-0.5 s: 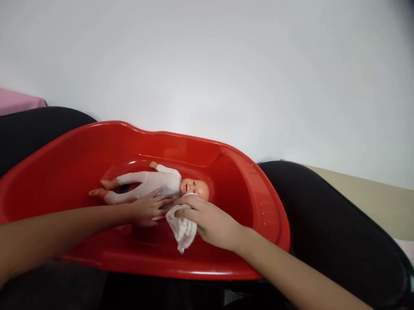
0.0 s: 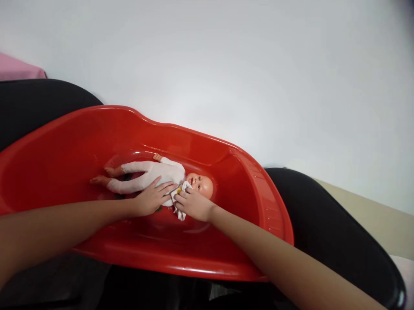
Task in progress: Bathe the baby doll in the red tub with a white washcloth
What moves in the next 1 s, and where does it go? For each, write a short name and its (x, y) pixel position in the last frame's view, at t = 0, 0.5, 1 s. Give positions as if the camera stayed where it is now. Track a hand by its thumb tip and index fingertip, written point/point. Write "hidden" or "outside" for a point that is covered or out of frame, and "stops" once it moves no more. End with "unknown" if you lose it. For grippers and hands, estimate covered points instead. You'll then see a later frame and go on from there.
white washcloth: (181, 199) (191, 204) hidden
baby doll with white body: (162, 177) (163, 172) (163, 165)
left hand: (158, 202)/(175, 196) (161, 184)/(174, 177) (165, 168)/(173, 160)
right hand: (180, 204)/(177, 204) (186, 215)/(184, 213) (163, 189)/(158, 186)

